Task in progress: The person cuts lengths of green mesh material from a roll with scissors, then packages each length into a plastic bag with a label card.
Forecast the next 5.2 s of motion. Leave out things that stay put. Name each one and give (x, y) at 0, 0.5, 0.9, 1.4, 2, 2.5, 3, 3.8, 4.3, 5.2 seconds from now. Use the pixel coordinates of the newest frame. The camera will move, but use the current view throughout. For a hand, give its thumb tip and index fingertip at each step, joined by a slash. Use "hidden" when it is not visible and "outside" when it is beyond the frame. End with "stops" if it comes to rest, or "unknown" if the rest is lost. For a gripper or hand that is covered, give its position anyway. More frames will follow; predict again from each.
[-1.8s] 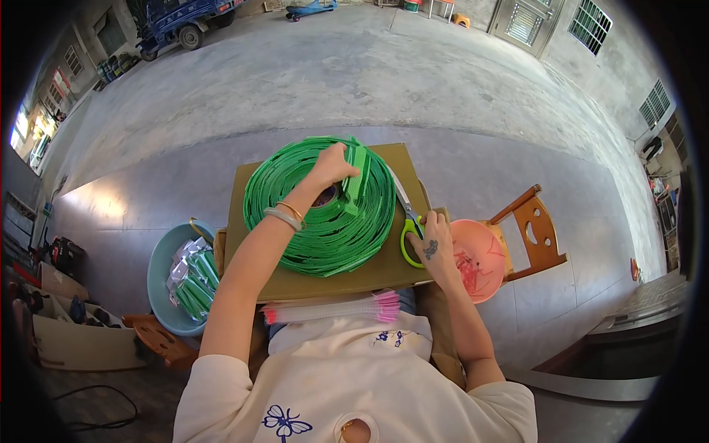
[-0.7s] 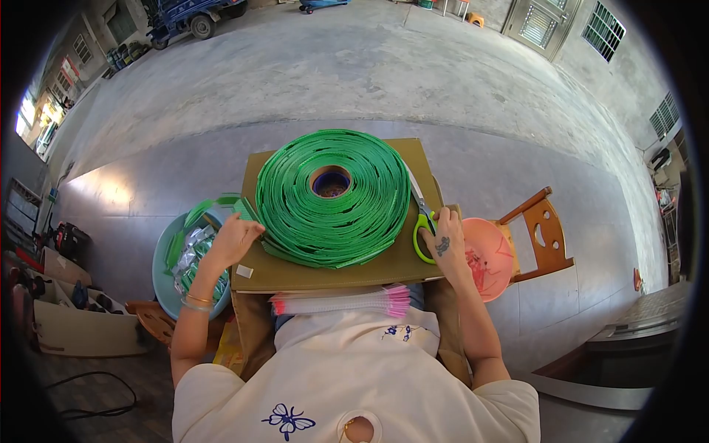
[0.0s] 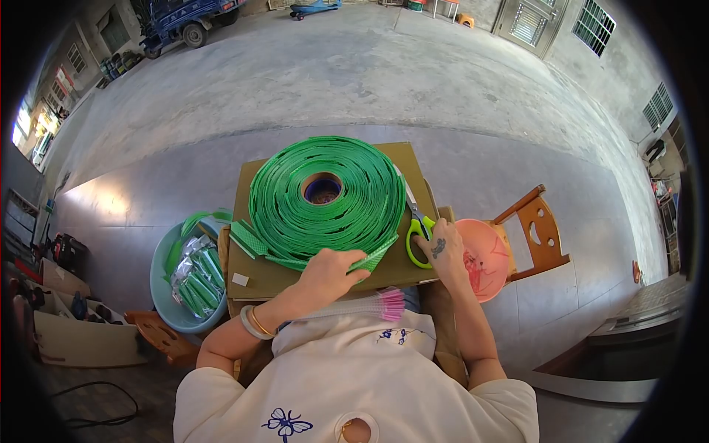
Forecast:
green-handled scissors: (415, 215) (474, 207) (465, 198) (460, 197) (461, 196) (409, 231) (361, 227) (348, 229) (350, 227) (410, 210)
length of green mesh: (250, 241) (322, 236) (290, 272) (288, 291) (278, 273) (293, 220) (292, 208) (288, 212) stops
left hand: (362, 273)/(360, 260) (336, 229)/(331, 228) (362, 276)/(355, 270) (292, 292)/(285, 284) (401, 261)/(397, 231) (303, 136)/(307, 148) (288, 193)/(290, 199) (281, 208)/(282, 213) (278, 209)/(279, 212) (267, 210)/(270, 215)
right hand: (420, 240)/(437, 232) (468, 223)/(466, 228) (458, 218)/(459, 221) (454, 217)/(453, 222) (445, 220)/(444, 223) (461, 251)/(402, 284) (401, 240)/(358, 272) (379, 253)/(357, 272) (360, 253)/(379, 272) (425, 271)/(406, 271)

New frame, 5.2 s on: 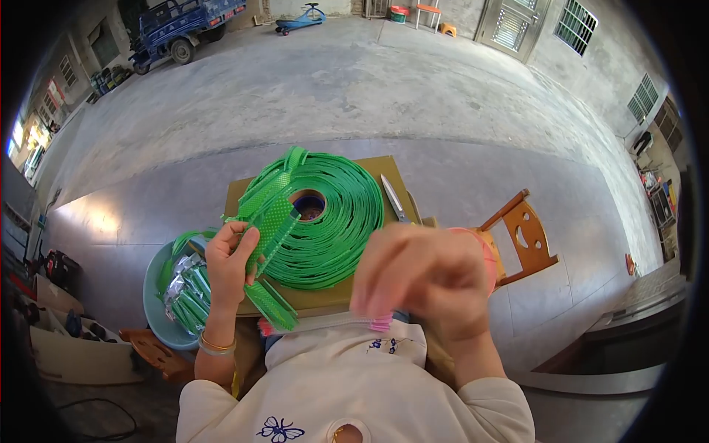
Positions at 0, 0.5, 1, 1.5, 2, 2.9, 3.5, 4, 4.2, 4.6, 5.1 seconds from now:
length of green mesh: (270, 230) (275, 233) (277, 233) (321, 213) (342, 212) (426, 158) (424, 160) (324, 175) (319, 184) (323, 184) (409, 168)
left hand: (253, 229)/(255, 233) (258, 231)/(259, 236) (259, 228)/(262, 233) (307, 216)/(311, 219) (313, 239)/(315, 227) (314, 243)/(324, 199) (276, 245)/(277, 238) (347, 116)/(339, 100) (342, 119)/(335, 105) (332, 127)/(320, 112) (273, 270)/(282, 268)
right hand: (395, 281)/(374, 282) outside outside (335, 188)/(337, 177) (344, 188)/(340, 174) (462, 136)/(442, 112) (448, 136)/(433, 122) (378, 149)/(314, 135) (333, 159)/(296, 149) (320, 159)/(302, 164) (429, 142)/(425, 140)

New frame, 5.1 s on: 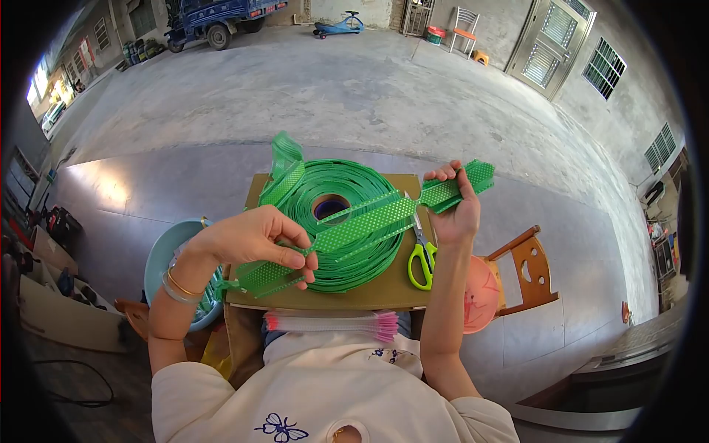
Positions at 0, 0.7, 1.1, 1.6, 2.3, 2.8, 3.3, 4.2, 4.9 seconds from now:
length of green mesh: (445, 190) (379, 216) (377, 216) (442, 200) (362, 247) (357, 250) (353, 233) (343, 257) (374, 213)
left hand: (307, 266)/(314, 265) (412, 181)/(417, 175) (382, 170)/(387, 170) (305, 300)/(318, 293) (374, 210)/(375, 201) (357, 213)/(344, 213) (344, 216)/(350, 200) (343, 229)/(353, 206) (333, 208)/(348, 182)
right hand: (462, 169)/(459, 167) (432, 182)/(357, 172) (372, 190)/(355, 194) (457, 176)/(456, 172) (394, 202)/(336, 213) (337, 267)/(325, 259) (346, 254)/(336, 243) (343, 255)/(333, 246) (373, 212)/(351, 213)

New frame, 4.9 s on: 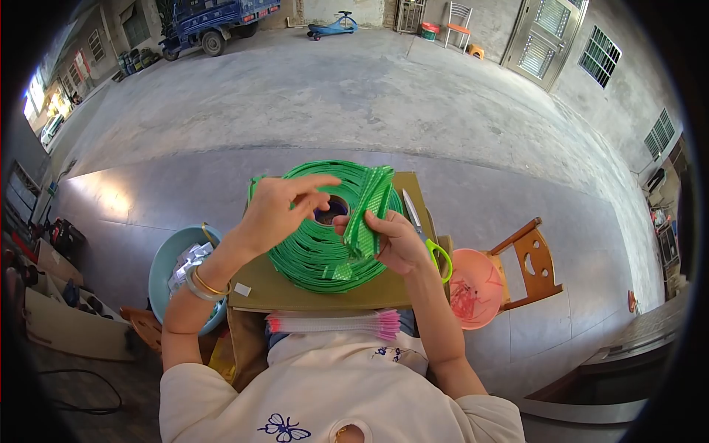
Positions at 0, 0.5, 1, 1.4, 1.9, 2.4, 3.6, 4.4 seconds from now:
length of green mesh: (369, 213) (370, 220) (376, 217) (380, 220) (376, 211) (393, 205) (349, 229) (346, 228)
left hand: (326, 209)/(340, 183) (343, 256)/(357, 250) (353, 242)/(356, 239) (351, 243)/(356, 242) (352, 242)/(353, 239) (355, 239)/(352, 234) (323, 208)/(331, 198) (323, 207)/(315, 207)
right hand: (368, 211)/(346, 213) (381, 204)/(350, 205) (391, 203)/(360, 197) (391, 206)/(363, 197) (387, 202)/(359, 198) (384, 207)/(368, 197) (347, 235)/(341, 244) (347, 236)/(346, 247)

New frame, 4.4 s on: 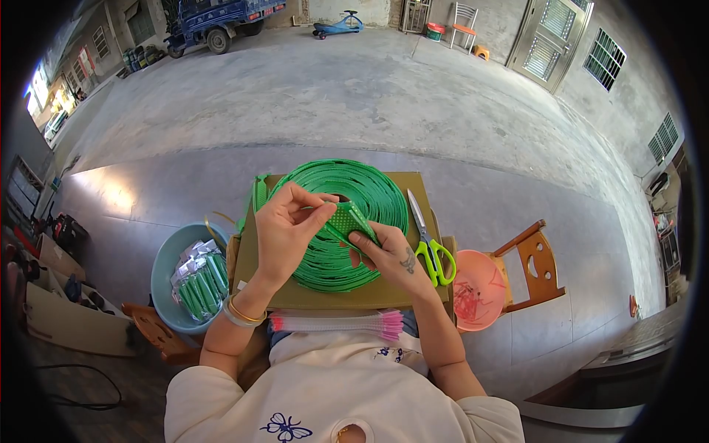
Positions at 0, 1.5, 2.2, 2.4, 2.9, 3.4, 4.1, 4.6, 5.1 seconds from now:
length of green mesh: (351, 227) (370, 225) (389, 211) (392, 209) (332, 251) (344, 242) (344, 239) (337, 233) (323, 224)
clear plastic bag with label card: hidden (320, 198) (365, 195) (353, 189) (319, 204) (304, 187) (318, 169) (315, 187) (307, 200)
left hand: (328, 206)/(321, 205) (298, 192)/(301, 177) (332, 246)/(345, 217) (326, 231)/(335, 209) (299, 205)/(300, 189) (321, 231)/(335, 201) (319, 237)/(339, 226) (320, 244)/(342, 230) (316, 245)/(338, 229)
right hand: (352, 236)/(351, 246) (373, 228)/(357, 225) (389, 207)/(371, 208) (391, 206)/(373, 206) (335, 256)/(332, 274) (343, 236)/(334, 252) (338, 241)/(329, 251) (347, 242)/(334, 263) (345, 237)/(332, 245)

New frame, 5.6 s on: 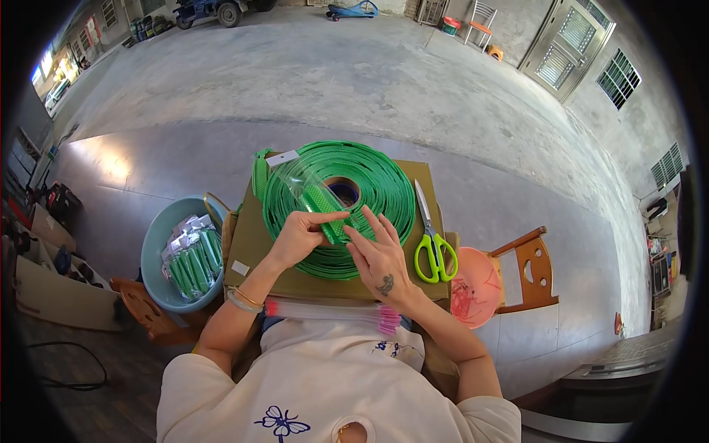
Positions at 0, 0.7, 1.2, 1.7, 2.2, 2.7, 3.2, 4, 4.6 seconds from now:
length of green mesh: (325, 210) (306, 204) (297, 201) (345, 203) (350, 211) (354, 212) (354, 212) (374, 217) (371, 219)
clear plastic bag with label card: (310, 197) (306, 204) (297, 201) (346, 203) (351, 213) (354, 212) (354, 212) (374, 220) (370, 221)
left hand: (328, 237)/(347, 215) (340, 259)/(346, 208) (299, 197)/(296, 188) (342, 234)/(340, 206) (355, 259)/(362, 259) (355, 261)/(362, 265) (356, 259)/(364, 263) (356, 263)/(364, 261) (354, 274)/(339, 242)
right hand: (352, 246)/(349, 228) (325, 250)/(329, 215) (332, 268)/(333, 232) (349, 189)/(352, 197) (367, 203)/(380, 193) (360, 277)/(365, 269) (371, 270)/(376, 262) (401, 276)/(405, 271) (444, 293)/(443, 294)

